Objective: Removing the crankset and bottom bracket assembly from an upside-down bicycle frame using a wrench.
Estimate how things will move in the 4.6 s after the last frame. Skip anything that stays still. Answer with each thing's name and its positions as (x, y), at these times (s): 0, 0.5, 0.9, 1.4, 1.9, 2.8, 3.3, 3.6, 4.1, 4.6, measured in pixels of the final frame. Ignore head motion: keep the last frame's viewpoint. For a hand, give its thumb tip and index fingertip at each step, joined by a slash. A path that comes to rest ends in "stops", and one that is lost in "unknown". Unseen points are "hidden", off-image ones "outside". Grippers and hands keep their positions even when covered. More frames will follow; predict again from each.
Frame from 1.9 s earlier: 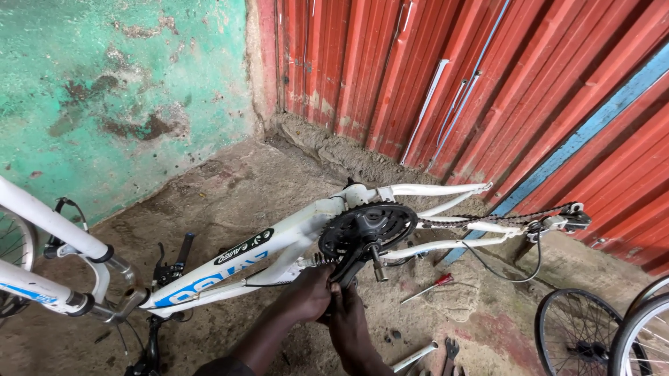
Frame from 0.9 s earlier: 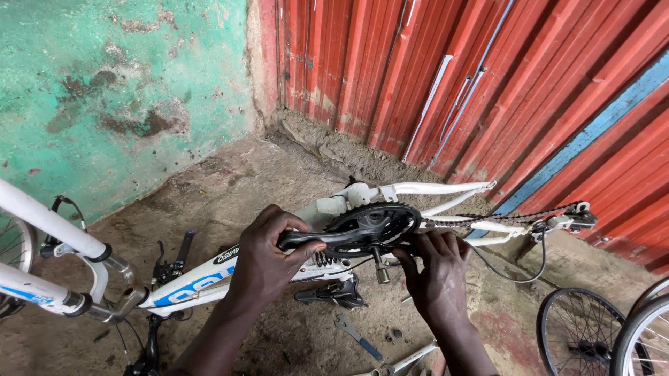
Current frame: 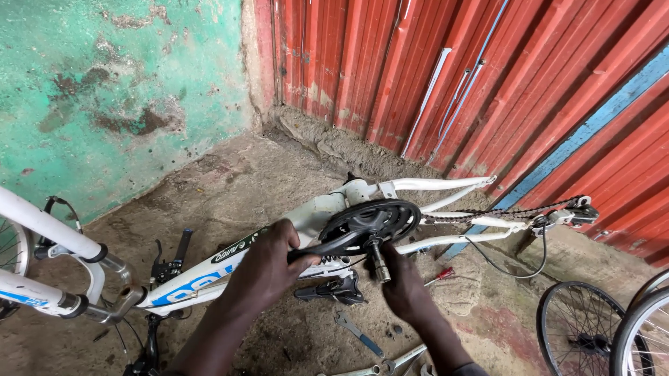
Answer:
black crankset with chainrings and crank arm: (366, 228) (366, 229) (368, 227) (384, 222) (356, 226) (366, 229) stops
left hand: (312, 262)/(294, 251) (329, 252)/(301, 285) (325, 256)/(292, 272) (327, 239)/(334, 221) (324, 252)/(309, 235) (328, 259)/(310, 250) (333, 254)/(299, 268) (331, 248)/(305, 251) (331, 246)/(311, 241) (336, 257)/(307, 259)
right hand: (380, 259)/(367, 262) (347, 260)/(340, 267) (330, 269)/(322, 286) (340, 237)/(333, 222) (390, 207)/(421, 204) (411, 240)/(411, 247) (390, 263)/(399, 276) (389, 252)/(404, 255) (389, 244)/(405, 234) (396, 241)/(420, 234)

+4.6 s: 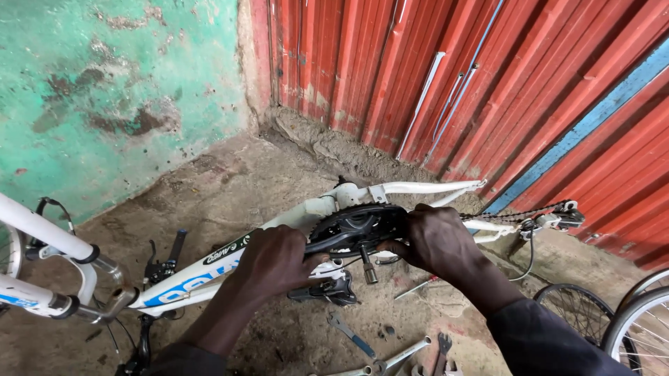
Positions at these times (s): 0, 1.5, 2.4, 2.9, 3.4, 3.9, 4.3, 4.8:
left hand: (323, 259)/(296, 261) (342, 264)/(328, 266) (321, 248)/(293, 261) (327, 242)/(297, 259) (329, 256)/(302, 275) (329, 255)/(323, 270) (337, 252)/(334, 266) (338, 251)/(336, 250)
right hand: (383, 243)/(406, 237) (358, 254)/(357, 268) (365, 251)/(379, 252) (373, 252)/(388, 250) (365, 248)/(402, 240) (363, 247)/(379, 246) (362, 247)/(372, 259) (363, 252)/(378, 251)

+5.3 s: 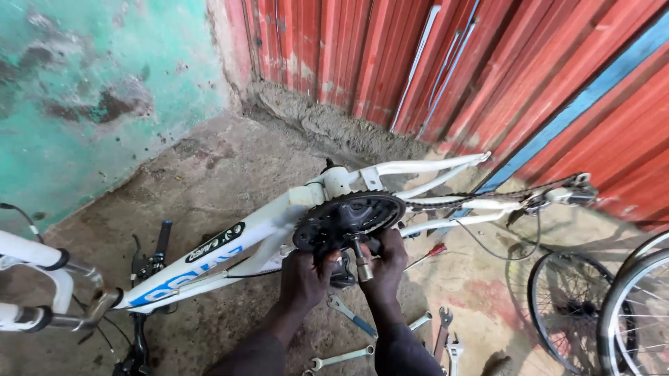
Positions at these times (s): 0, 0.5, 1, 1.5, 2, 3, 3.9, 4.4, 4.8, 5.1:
black crankset with chainrings and crank arm: (348, 221) (357, 235) (356, 235) (356, 234) (360, 239) stops
black-handled crank puller wrench with silver socket: (362, 257) (368, 275) (369, 279) (364, 290) (345, 305) (373, 279) (370, 275) (389, 285) (352, 284) (373, 275)
left hand: (336, 252)/(328, 251) (309, 273)/(294, 269) (323, 280)/(304, 280) (322, 277)/(299, 274) (316, 257)/(281, 282) (286, 242)/(299, 248) (247, 223)/(257, 233) (196, 224)/(214, 224) (223, 223)/(227, 231) (232, 225)/(234, 237)
right hand: (362, 242)/(375, 249) (387, 249)/(369, 235) (390, 261)/(363, 276) (372, 282)/(372, 283) (360, 314)/(309, 309) (360, 290)/(355, 283) (368, 281)/(366, 287) (371, 362)/outside (416, 303)/(374, 331) (386, 289)/(386, 269)

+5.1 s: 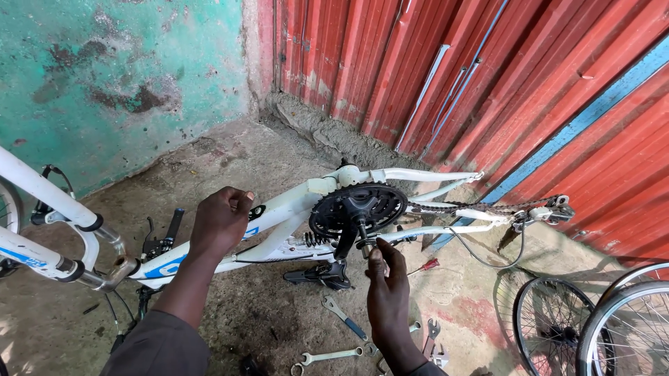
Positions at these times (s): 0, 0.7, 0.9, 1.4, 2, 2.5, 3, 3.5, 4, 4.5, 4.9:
black-handled crank puller wrench with silver socket: (367, 243) (366, 242) (347, 246) (363, 246) (370, 234) (362, 233) (363, 230) (341, 245) (362, 246) stops
left hand: (250, 194)/(250, 206) (262, 204)/(258, 214) (266, 207)/(258, 216) (265, 208)/(258, 214) (254, 208)/(255, 218) (264, 211)/(256, 218) (267, 212)/(256, 217) (268, 209)/(257, 217) (268, 211)/(257, 213) (265, 211)/(255, 216) (311, 245)/(304, 261)
right hand: (377, 251)/(378, 241) (420, 251)/(389, 260) (397, 248)/(389, 245) (365, 255)/(374, 246) (395, 252)/(370, 273) (349, 249)/(359, 235) (343, 233)/(385, 207) (400, 260)/(373, 264) (332, 264)/(337, 251) (416, 238)/(395, 248) (348, 257)/(357, 248)

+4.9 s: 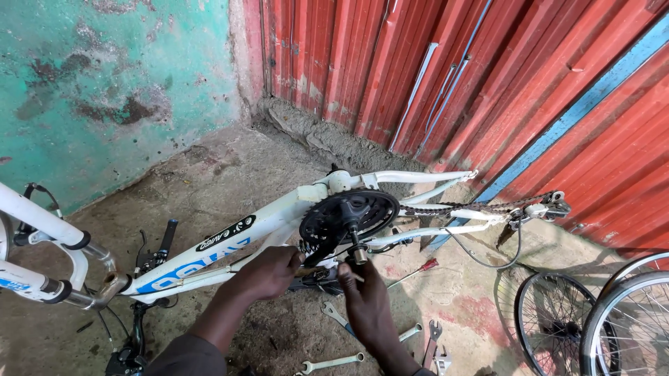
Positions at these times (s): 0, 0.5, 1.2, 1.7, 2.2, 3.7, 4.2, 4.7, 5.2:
left hand: (303, 255)/(297, 272) (304, 241)/(298, 265) (313, 246)/(288, 268) (309, 240)/(288, 237) (319, 230)/(297, 217) (323, 241)/(296, 263) (317, 234)/(283, 252) (327, 234)/(311, 213) (325, 231)/(297, 220)
right hand: (339, 267)/(350, 257) (340, 250)/(314, 265) (324, 257)/(315, 258) (343, 253)/(336, 259) (374, 256)/(385, 254) (344, 260)/(336, 252) (350, 254)/(345, 270) (373, 242)/(400, 239) (372, 250)/(400, 241)

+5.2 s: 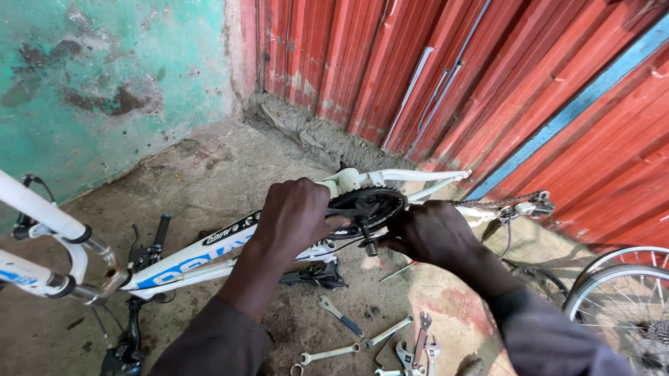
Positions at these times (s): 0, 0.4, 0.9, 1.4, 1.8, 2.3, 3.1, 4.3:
black crankset with chainrings and crank arm: (366, 212) (353, 219) (354, 217) (354, 217) (356, 219) (369, 232) (367, 296) (496, 266)
black-handled crank puller wrench with silver socket: (372, 241) (360, 251) (361, 247) (361, 247) (364, 247) (377, 262) (389, 317) (491, 294)
left hand: (340, 227)/(314, 217) (325, 244)/(289, 260) (322, 235)/(288, 251) (325, 232)/(294, 250) (327, 245)/(296, 250) (339, 261)/(312, 262) (341, 343)/(322, 356) (364, 207)/(372, 219)
right hand: (385, 244)/(409, 237) (346, 257)/(331, 279) (350, 243)/(330, 264) (354, 241)/(337, 269) (358, 244)/(341, 278) (371, 252)/(341, 273) (374, 310)/(350, 345) (474, 256)/(465, 263)

